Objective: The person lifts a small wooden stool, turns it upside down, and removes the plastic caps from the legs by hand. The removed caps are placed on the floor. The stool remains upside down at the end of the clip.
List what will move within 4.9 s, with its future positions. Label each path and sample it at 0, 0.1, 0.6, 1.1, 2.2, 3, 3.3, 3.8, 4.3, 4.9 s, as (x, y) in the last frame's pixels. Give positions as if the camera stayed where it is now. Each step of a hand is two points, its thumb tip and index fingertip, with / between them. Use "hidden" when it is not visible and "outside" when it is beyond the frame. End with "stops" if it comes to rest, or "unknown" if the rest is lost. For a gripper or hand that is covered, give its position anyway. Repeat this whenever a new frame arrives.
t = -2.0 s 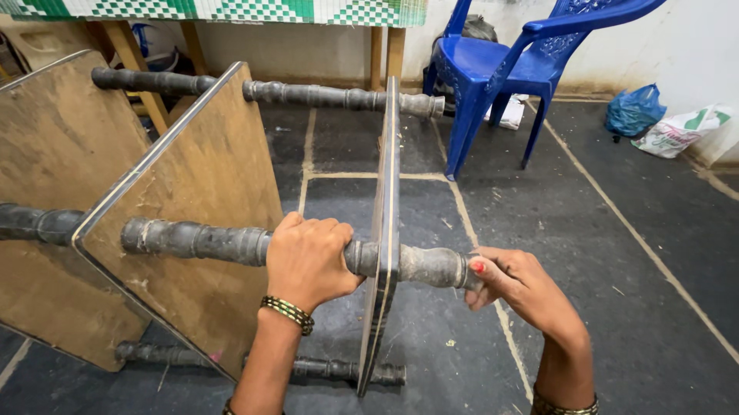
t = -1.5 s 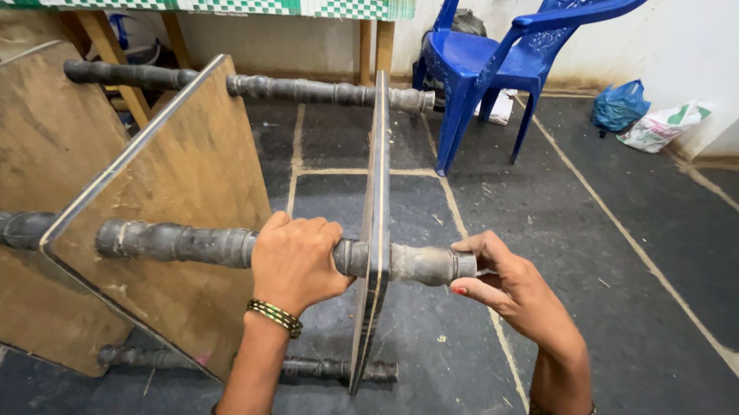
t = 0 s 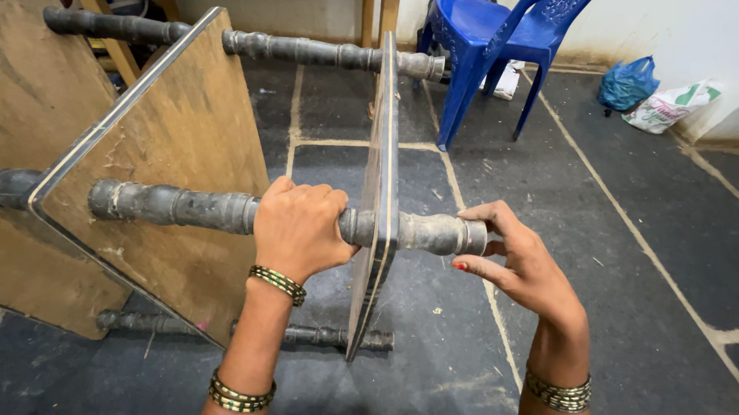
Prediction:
right hand: (454, 260)/(459, 220) (455, 266)/(462, 214) (462, 245)/(457, 221) (455, 268)/(459, 215) (471, 234)/(464, 255) (447, 268)/(464, 214) (464, 237)/(451, 235) (451, 274)/(462, 218) (449, 260)/(450, 225) (455, 244)/(445, 241)

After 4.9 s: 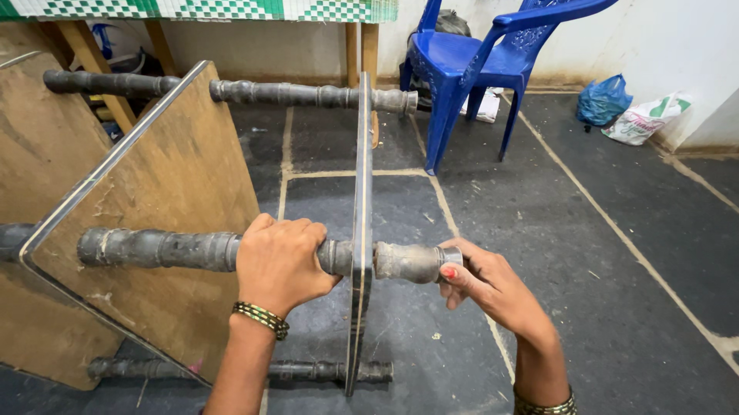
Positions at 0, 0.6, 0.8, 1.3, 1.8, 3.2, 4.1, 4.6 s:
right hand: (442, 266)/(433, 263) (447, 273)/(438, 250) (447, 261)/(440, 277) (439, 288)/(437, 242) (443, 261)/(432, 265) (458, 273)/(437, 260) (444, 307)/(443, 246) (440, 289)/(442, 251)

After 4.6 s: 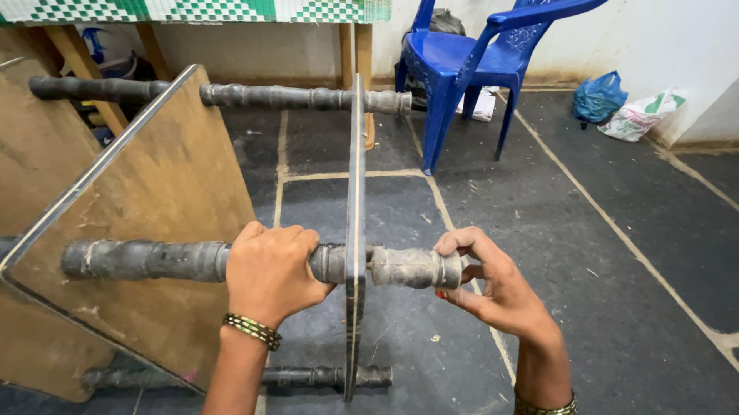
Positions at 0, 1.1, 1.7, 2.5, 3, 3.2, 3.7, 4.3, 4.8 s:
dusty grey plastic leg cap: (416, 269) (411, 274) (411, 284) (412, 276) (413, 283) (413, 285) (413, 276) (408, 287) (419, 273)
right hand: (437, 292)/(439, 253) (436, 288)/(425, 242) (433, 312)/(428, 256) (437, 288)/(433, 249) (429, 308)/(426, 254) (437, 282)/(428, 255) (438, 279)/(441, 245) (443, 271)/(421, 261) (446, 285)/(441, 246)

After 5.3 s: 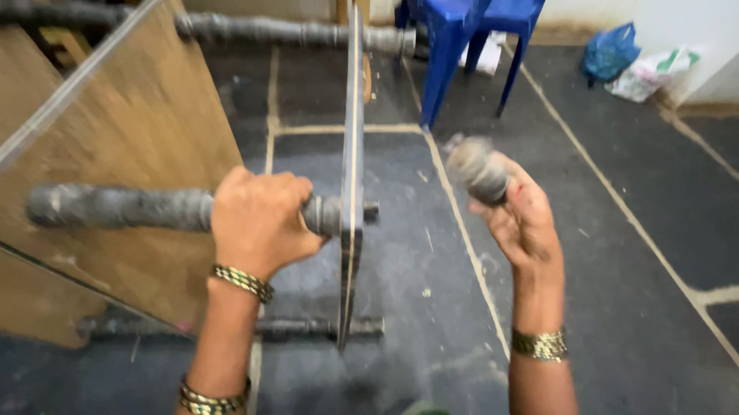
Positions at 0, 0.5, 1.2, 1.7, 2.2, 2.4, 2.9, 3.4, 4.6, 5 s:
three-tier wooden stool: (139, 179) (164, 188) (183, 189) (194, 183) (199, 180) (190, 179) (132, 178) (165, 196) (182, 221) (184, 218)
dusty grey plastic leg cap: (478, 171) (481, 196) (417, 255) (402, 268) stops
left hand: (320, 214)/(301, 207) (344, 212)/(297, 206) (347, 209)/(300, 210) (338, 209)/(304, 205) (331, 210)/(303, 203) (339, 209)/(306, 203) (331, 211)/(302, 201) (310, 290)/(297, 277) (351, 339)/(338, 326) (352, 336)/(336, 338)
right hand: (513, 183)/(491, 159) (472, 204)/(459, 193) (407, 260)/(410, 254) (397, 273)/(405, 262) (397, 278)/(407, 264) (400, 274)/(413, 259) (439, 220)/(443, 204) (384, 277)/(380, 268) (354, 337)/(361, 321) (357, 335)/(360, 320)

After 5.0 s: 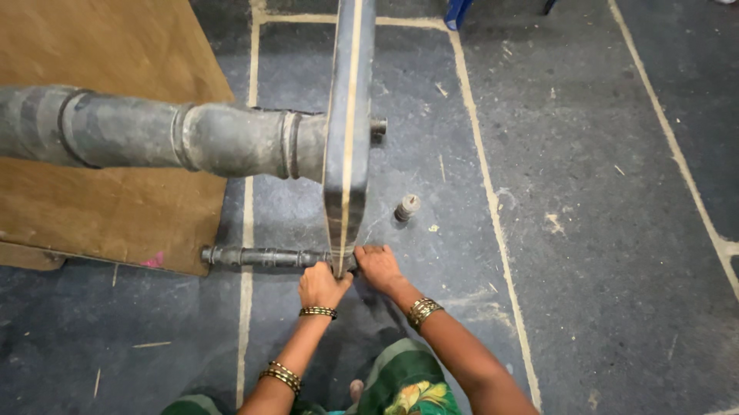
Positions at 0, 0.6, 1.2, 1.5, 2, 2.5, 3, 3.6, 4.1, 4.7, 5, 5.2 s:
three-tier wooden stool: (144, 138) (149, 139) (142, 138) (145, 139) (145, 137) (147, 139) (149, 138) (146, 132) (139, 128) (116, 136) (80, 125) (53, 115)
dark grey plastic leg cap: (366, 261) (363, 263) (362, 265) (361, 265) (363, 267) (363, 264) (360, 265) (361, 263) (359, 266) (356, 285) (344, 312) (336, 312)
left hand: (349, 274)/(333, 274) (346, 274)/(336, 273) (345, 275)/(336, 275) (343, 275)/(335, 275) (345, 276)/(335, 276) (346, 276)/(335, 277) (344, 276)/(334, 277) (345, 277)/(334, 277) (345, 279)/(334, 280) (336, 302)/(324, 301) (319, 322)/(312, 310) (314, 321)/(306, 306)
right hand: (356, 269)/(360, 255) (358, 269)/(359, 262) (360, 276)/(365, 270) (358, 269)/(359, 258) (354, 256)/(368, 259) (364, 256)/(370, 265) (367, 250)/(372, 264) (367, 251)/(375, 264) (367, 255)/(373, 263) (359, 278)/(367, 286) (345, 304)/(354, 307) (337, 308)/(349, 312)

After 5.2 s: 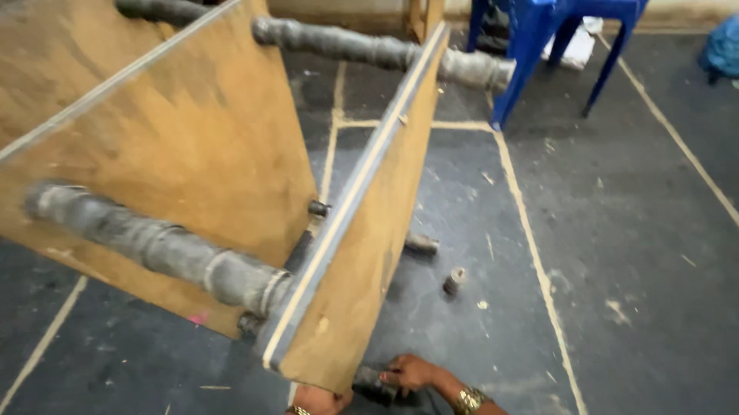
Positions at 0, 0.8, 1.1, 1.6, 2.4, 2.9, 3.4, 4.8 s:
three-tier wooden stool: (202, 184) (175, 182) (163, 199) (162, 200) (110, 236) (61, 243) (100, 232) (17, 222)
left hand: (356, 387)/(348, 371) (337, 350)/(302, 335) (359, 335)/(330, 319) (351, 336)/(318, 313) (217, 372)/(168, 368) (137, 384)/(104, 372) (157, 384)/(153, 366) (249, 213)/(202, 254)
right hand: (378, 378)/(388, 385) (373, 257)/(381, 197) (346, 168)/(350, 187) (356, 168)/(353, 188) (108, 271)/(136, 287) outside (176, 347)/(162, 317) (347, 245)/(378, 241)

